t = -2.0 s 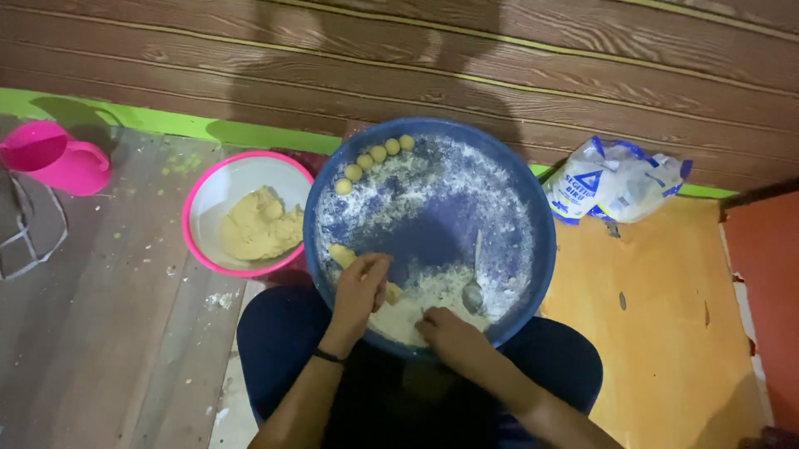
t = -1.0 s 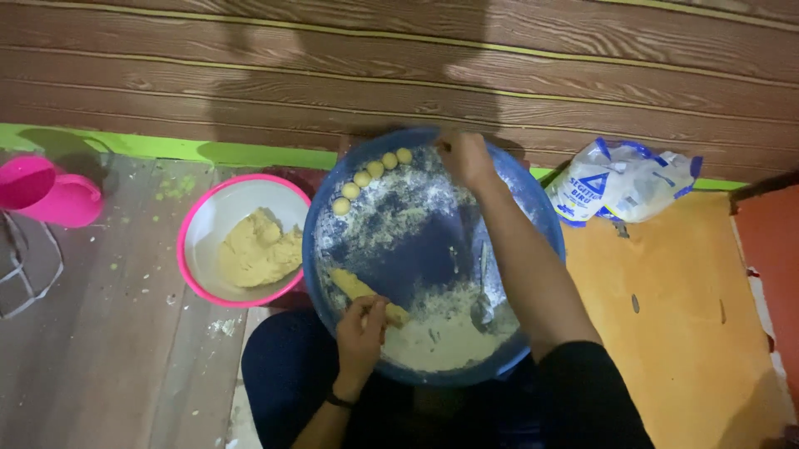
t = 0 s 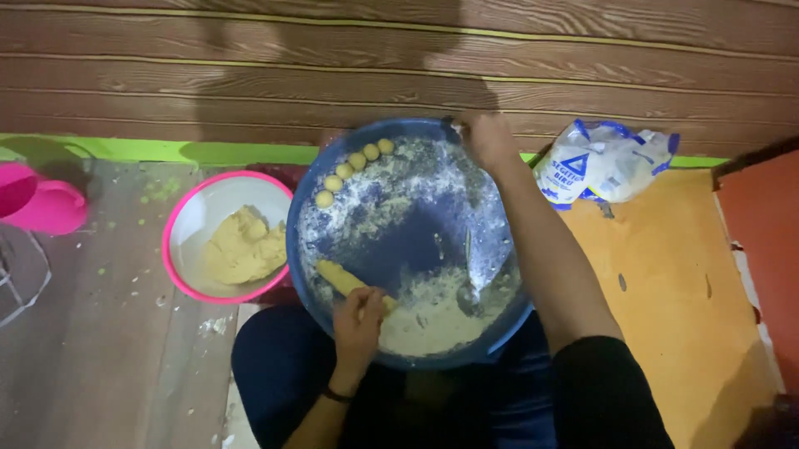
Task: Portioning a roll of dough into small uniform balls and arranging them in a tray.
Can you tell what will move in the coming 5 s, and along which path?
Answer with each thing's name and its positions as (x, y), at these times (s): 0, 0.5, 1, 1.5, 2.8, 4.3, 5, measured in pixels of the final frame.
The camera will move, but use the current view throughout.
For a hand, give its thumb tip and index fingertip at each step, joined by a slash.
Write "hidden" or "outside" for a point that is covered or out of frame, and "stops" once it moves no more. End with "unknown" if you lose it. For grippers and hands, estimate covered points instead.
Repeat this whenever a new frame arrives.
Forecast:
small dough ball: hidden hidden (406, 338) (401, 313) (391, 285) (413, 259) (418, 225)
left hand: (378, 298)/(384, 296) (410, 312)/(419, 316) (407, 309)/(415, 288) (399, 288)/(405, 260) (377, 267)/(395, 257) (397, 283)/(404, 272) (407, 288)/(405, 283)
right hand: (466, 133)/(459, 125) (473, 149)/(466, 140) (452, 203)/(449, 198) (459, 241)/(457, 229) (442, 261)/(438, 250) (412, 263)/(413, 240) (420, 232)/(425, 220)

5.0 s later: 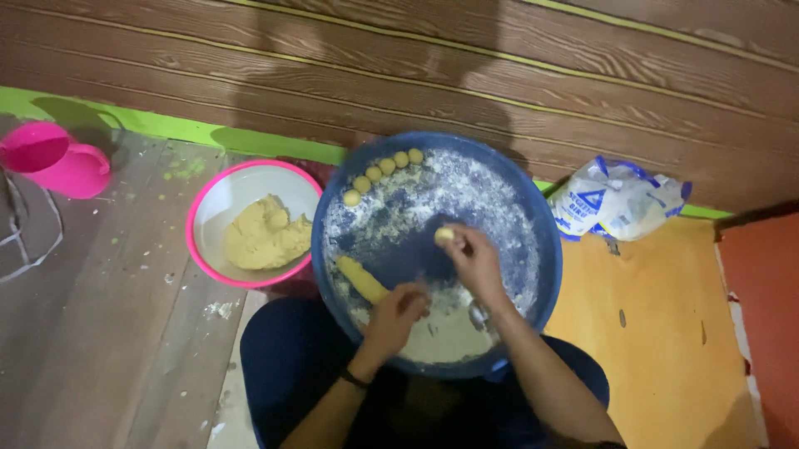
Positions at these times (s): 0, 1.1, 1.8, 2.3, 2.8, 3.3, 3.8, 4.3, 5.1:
small dough ball: (444, 236) (428, 157) stops
long roll of dough: (365, 282) (365, 282) (390, 275) (386, 260) (388, 259) (382, 261) (383, 258) (381, 263) (365, 275)
metal spoon: (478, 313) (478, 313) (478, 313) (478, 313) (482, 279) (436, 268) (434, 271) (439, 278) hidden
left hand: (423, 297)/(420, 291) (413, 304)/(425, 294) (389, 285)/(392, 266) (415, 272)/(409, 260) (413, 254)/(405, 244) (414, 254)/(406, 244) (413, 252)/(408, 248) (409, 248)/(409, 242) (433, 255)/(435, 251)
right hand: (442, 243)/(447, 232) (428, 191)/(430, 173) (407, 290)/(407, 273) (418, 279)/(421, 261) (472, 294)/(480, 265) (439, 293)/(437, 259) (431, 292)/(434, 265) (428, 286)/(434, 255) (451, 292)/(453, 316)

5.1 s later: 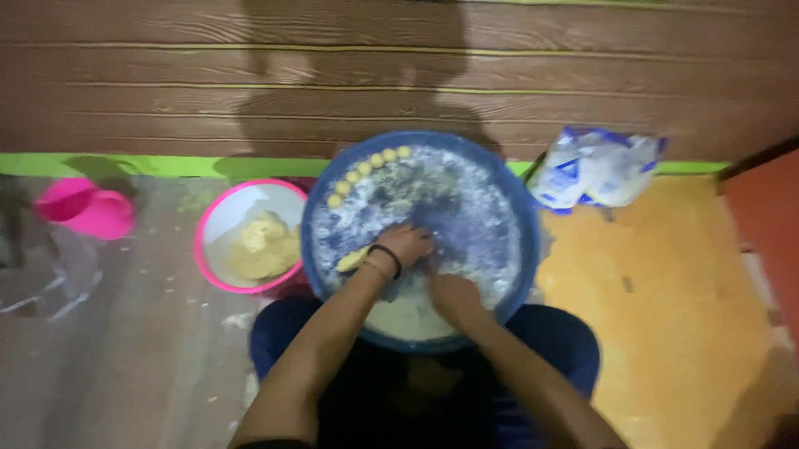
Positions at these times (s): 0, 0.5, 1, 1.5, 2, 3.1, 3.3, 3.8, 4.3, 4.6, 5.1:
small piece of dough: (418, 240) (423, 246) (399, 258) (378, 241) hidden (413, 248) (417, 245) hidden hidden hidden hidden
left hand: (419, 241)/(421, 237) (423, 250)/(420, 231) (407, 261)/(403, 245) (349, 223)/(357, 217) (344, 213)/(351, 256) (404, 245)/(408, 238) (409, 261)/(410, 247) (423, 283)/(410, 256) (426, 291)/(407, 256) (423, 289)/(407, 252) (419, 287)/(410, 254)
right hand: (430, 266)/(436, 290) (433, 255)/(434, 227) (411, 250)/(411, 246) (394, 240)/(394, 234) (387, 263)/(384, 256) (416, 247)/(412, 237) (417, 236)/(417, 234) (402, 226)/(410, 228) (401, 224)/(409, 220) (397, 224)/(408, 213) (396, 217)/(406, 216)

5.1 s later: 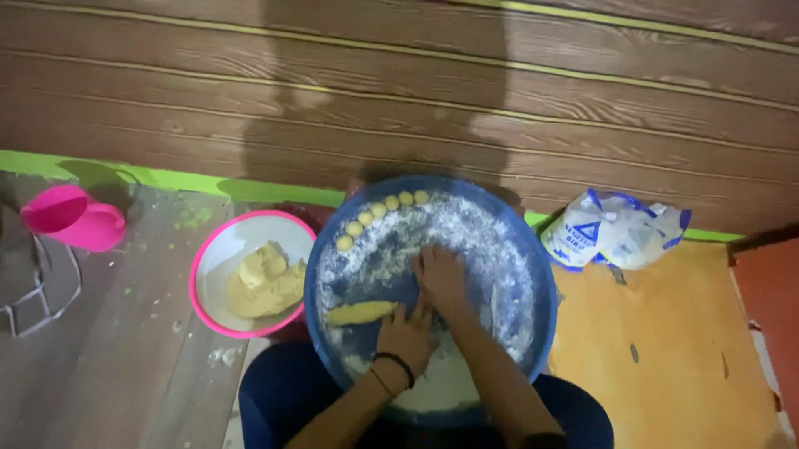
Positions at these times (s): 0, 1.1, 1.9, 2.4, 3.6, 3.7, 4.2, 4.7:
small piece of dough: hidden (430, 292) hidden hidden (430, 305) (429, 309) stops
left hand: (434, 343)/(426, 306) (438, 342)/(426, 308) (424, 310)/(430, 281) (419, 289)/(421, 281) (429, 299)/(427, 291) (427, 300)/(430, 288) (428, 300)/(426, 290) (431, 304)/(431, 296)
right hand: (415, 265)/(425, 264) (434, 294)/(438, 282) (444, 303)/(426, 295) (434, 294)/(437, 288) (437, 309)/(442, 306) (438, 313)/(440, 307) (436, 312)/(440, 309) (434, 315)/(435, 311)

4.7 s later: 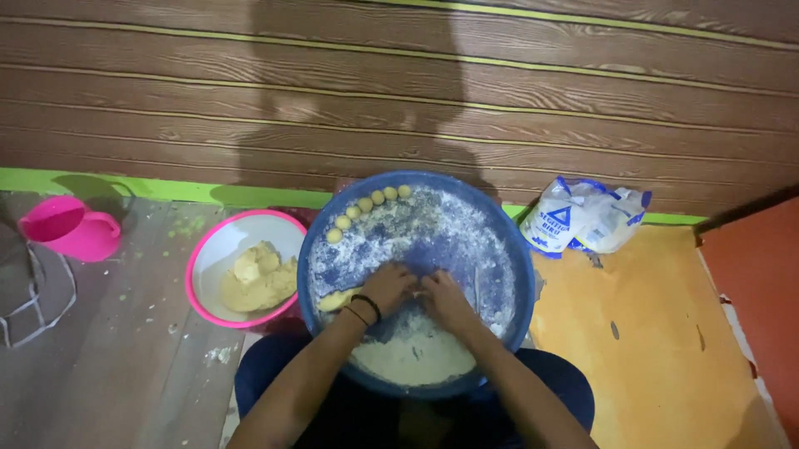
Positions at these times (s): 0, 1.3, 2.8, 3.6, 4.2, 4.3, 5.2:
small piece of dough: (417, 292) (417, 281) stops
left hand: (418, 286)/(418, 279) (419, 306)/(414, 292) (429, 320)/(422, 293) (431, 320)/(421, 293) (426, 319)/(422, 295) (427, 319)/(421, 299) (419, 326)/(418, 301)
right hand: (420, 292)/(421, 290) (410, 261)/(422, 266) (416, 264)/(420, 261) (415, 276)/(423, 271) (420, 278)/(421, 269) (423, 285)/(423, 272) (422, 289)/(425, 281)

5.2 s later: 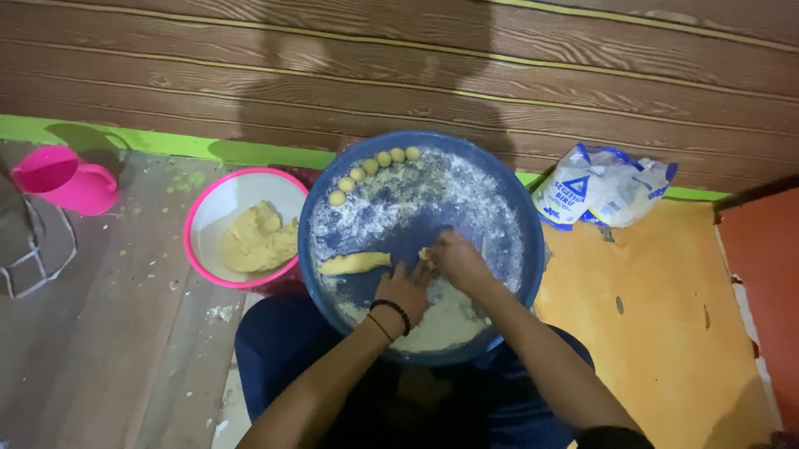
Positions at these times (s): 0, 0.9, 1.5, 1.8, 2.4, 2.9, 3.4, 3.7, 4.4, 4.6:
small piece of dough: (424, 254) (428, 261) (429, 265) (437, 265) hidden hidden (428, 258) (428, 245) (429, 250) (423, 242)
left hand: (427, 301)/(425, 276) (421, 285)/(420, 262) (430, 272)/(424, 259) (432, 257)/(433, 262) (434, 287)/(428, 262) (439, 298)/(426, 273) (440, 300)/(428, 271) (439, 294)/(427, 263) stops
right hand: (430, 263)/(433, 255) (429, 270)/(431, 255) (435, 275)/(435, 255) (439, 260)/(444, 260) (421, 243)/(432, 240) (408, 236)/(423, 243) (416, 222)/(427, 228) (428, 234)/(433, 234) (430, 240)/(431, 233) (428, 242)/(430, 235)

